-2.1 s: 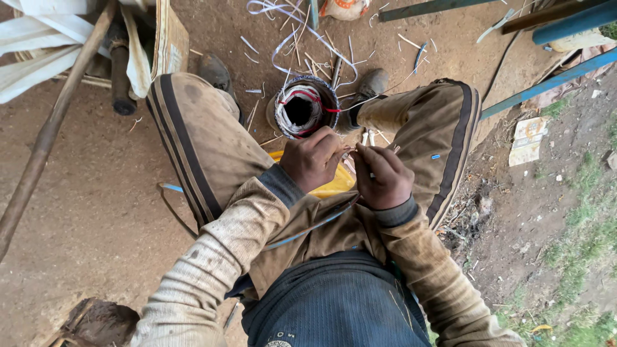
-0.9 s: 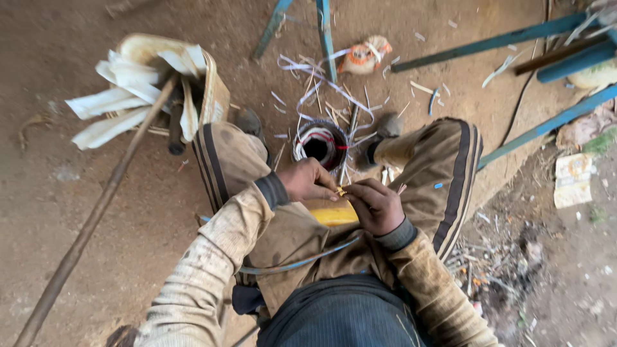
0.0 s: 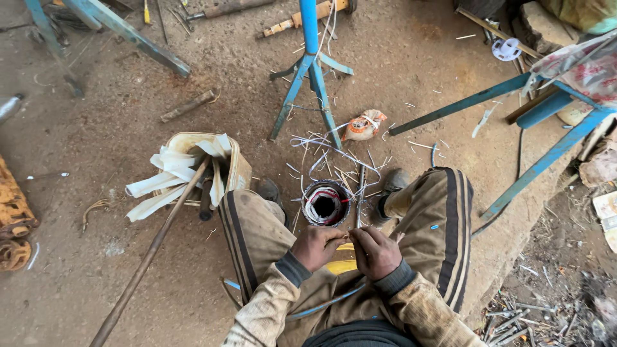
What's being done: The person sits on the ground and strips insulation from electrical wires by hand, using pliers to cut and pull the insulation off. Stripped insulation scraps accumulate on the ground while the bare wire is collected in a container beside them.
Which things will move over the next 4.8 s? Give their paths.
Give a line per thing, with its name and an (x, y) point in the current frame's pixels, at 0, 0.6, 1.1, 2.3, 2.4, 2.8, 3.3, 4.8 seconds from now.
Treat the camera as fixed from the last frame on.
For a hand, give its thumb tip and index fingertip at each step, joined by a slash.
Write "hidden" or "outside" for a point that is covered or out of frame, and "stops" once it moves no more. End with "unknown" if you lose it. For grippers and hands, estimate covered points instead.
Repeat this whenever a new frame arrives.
blue-grey sheathed electrical cable: (323, 306) (323, 307) (316, 300) (309, 302) (309, 305) (310, 305) (310, 309) (311, 314)
teal-handled pliers: hidden (415, 341) (438, 323) (369, 240) (376, 248) (371, 249) (371, 249) (373, 259)
left hand: (344, 239)/(344, 234) (330, 243)/(328, 238) (336, 229)/(333, 225) (330, 227)/(333, 221) (330, 229)/(333, 223) (329, 230)/(333, 223) (332, 234)/(334, 227) (336, 240)/(337, 231)
right hand: (356, 241)/(354, 231) (411, 319)/(419, 311) (444, 345)/(443, 316) (389, 258)/(383, 247) (391, 268)/(378, 262) (386, 277)/(367, 259) (391, 277)/(367, 259) (392, 290)/(370, 280)

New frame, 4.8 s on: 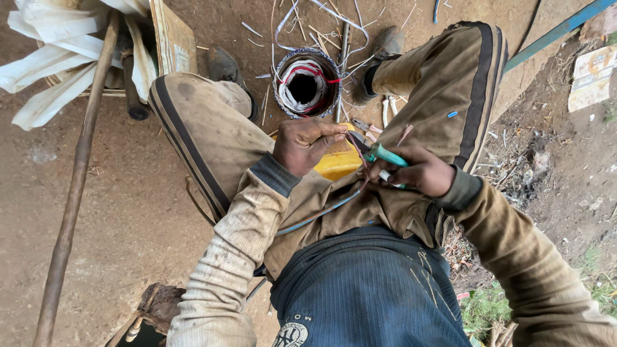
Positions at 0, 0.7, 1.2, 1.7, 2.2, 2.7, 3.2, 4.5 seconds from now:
blue-grey sheathed electrical cable: (318, 215) (319, 217) (319, 221) (320, 221) (320, 223) (320, 224) (320, 227) (296, 236)
teal-handled pliers: (380, 155) (380, 154) (383, 157) (383, 160) (383, 159) (385, 163) (382, 169) (422, 257)
left hand: (341, 138)/(342, 128) (341, 142)/(344, 134) (344, 145)/(345, 137) (344, 145)/(347, 136) (345, 147)/(347, 139) (345, 147)/(347, 140) (346, 150)/(348, 142) (371, 204)/(362, 194)
right hand: (396, 184)/(375, 176) (396, 181)/(379, 173) (397, 184)/(388, 179) (400, 190)/(379, 177) (397, 187)/(385, 182) (401, 191)/(379, 180) (396, 197)/(391, 188) (393, 182)/(387, 156)

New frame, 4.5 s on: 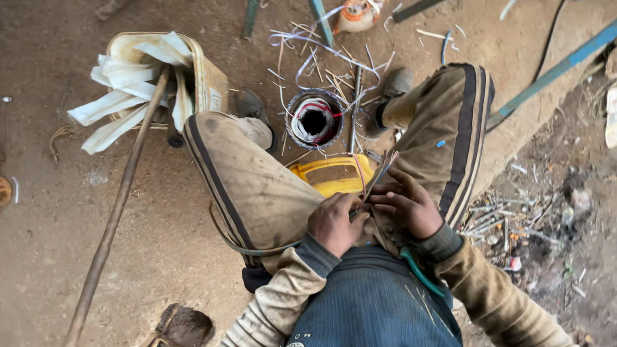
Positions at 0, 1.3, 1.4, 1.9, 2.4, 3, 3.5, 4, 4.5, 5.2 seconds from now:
blue-grey sheathed electrical cable: (294, 245) (334, 156) (338, 154) (343, 131) (316, 183) (324, 172) (307, 178) (296, 186) (289, 174) (284, 170)
left hand: (367, 215)/(358, 204) (335, 172)/(319, 160) (337, 167)/(320, 153) (340, 126)/(340, 126) (320, 118)/(324, 119) (320, 133)/(321, 143) (326, 145)/(323, 155) (340, 131)/(333, 133) (287, 71)/(292, 59) (291, 70)/(298, 58)
right hand: (391, 195)/(387, 171) (348, 140)/(355, 137) (347, 140)/(353, 137) (359, 126)/(372, 99) (329, 134)/(321, 124) (350, 98)/(342, 100) (343, 87)/(338, 83) (323, 83)/(323, 72) (316, 69)/(313, 67) (309, 63)/(307, 66)

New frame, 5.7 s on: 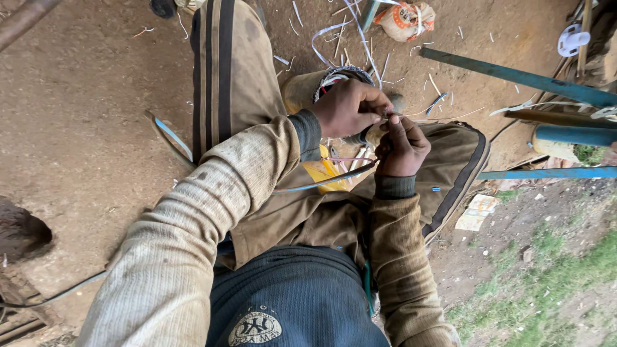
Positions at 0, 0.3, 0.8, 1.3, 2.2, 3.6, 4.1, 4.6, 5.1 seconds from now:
blue-grey sheathed electrical cable: (313, 185) (311, 186) (311, 187) (308, 188) (314, 191) (314, 194) (311, 196) (311, 202) (301, 199)
left hand: (380, 120)/(386, 112) (375, 120)/(386, 112) (377, 121)/(382, 119) (380, 119)/(379, 113) (377, 126)/(374, 121) (376, 139)/(370, 129) (370, 139)/(366, 138) (382, 141)/(389, 119) (358, 144)/(354, 147)
right hand: (398, 118)/(391, 115) (398, 122)/(390, 115) (395, 120)/(387, 124) (395, 120)/(384, 123) (394, 121)/(386, 127) (386, 130)/(382, 137) (382, 135)/(379, 138) (382, 139)/(379, 140) (369, 144)/(370, 144)

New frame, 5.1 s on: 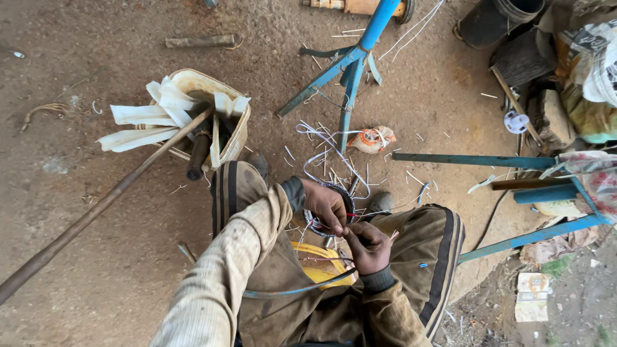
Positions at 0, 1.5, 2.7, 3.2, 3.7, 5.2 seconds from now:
blue-grey sheathed electrical cable: (301, 290) (292, 308) (299, 302) (303, 300) (299, 302) (289, 303)
left hand: (339, 233)/(340, 237) (343, 233)/(343, 236) (348, 244)/(344, 239) (353, 238)/(341, 238) (343, 242)/(338, 237) (330, 246)/(327, 241)
right hand: (347, 231)/(348, 231) (353, 237)/(352, 243) (353, 236)/(352, 240) (352, 234)/(351, 240) (350, 239)/(349, 239) (342, 244)/(341, 240)

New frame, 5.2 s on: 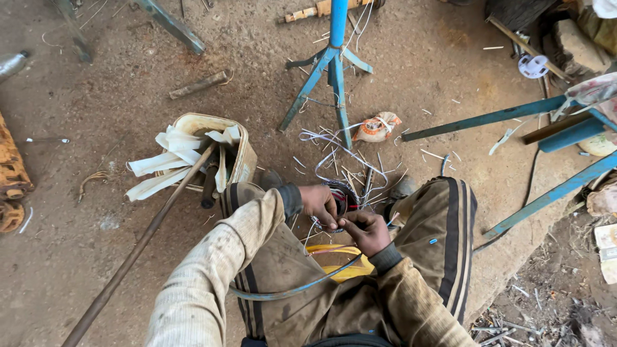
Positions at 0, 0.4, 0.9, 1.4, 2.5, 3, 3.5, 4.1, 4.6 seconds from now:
left hand: (333, 229)/(331, 226) (341, 217)/(332, 215) (342, 227)/(346, 207) (338, 213)/(334, 210) (325, 215)/(323, 210) (325, 216)/(327, 212) (326, 213)/(322, 212) (324, 209)/(320, 209) (328, 214)/(327, 211)
right hand: (342, 224)/(342, 220) (344, 215)/(347, 221) (349, 214)/(349, 218) (348, 212)/(345, 211) (339, 214)/(338, 210) (341, 216)/(346, 207) (333, 218)/(333, 207) (335, 212)/(334, 206) (341, 206)/(336, 211)

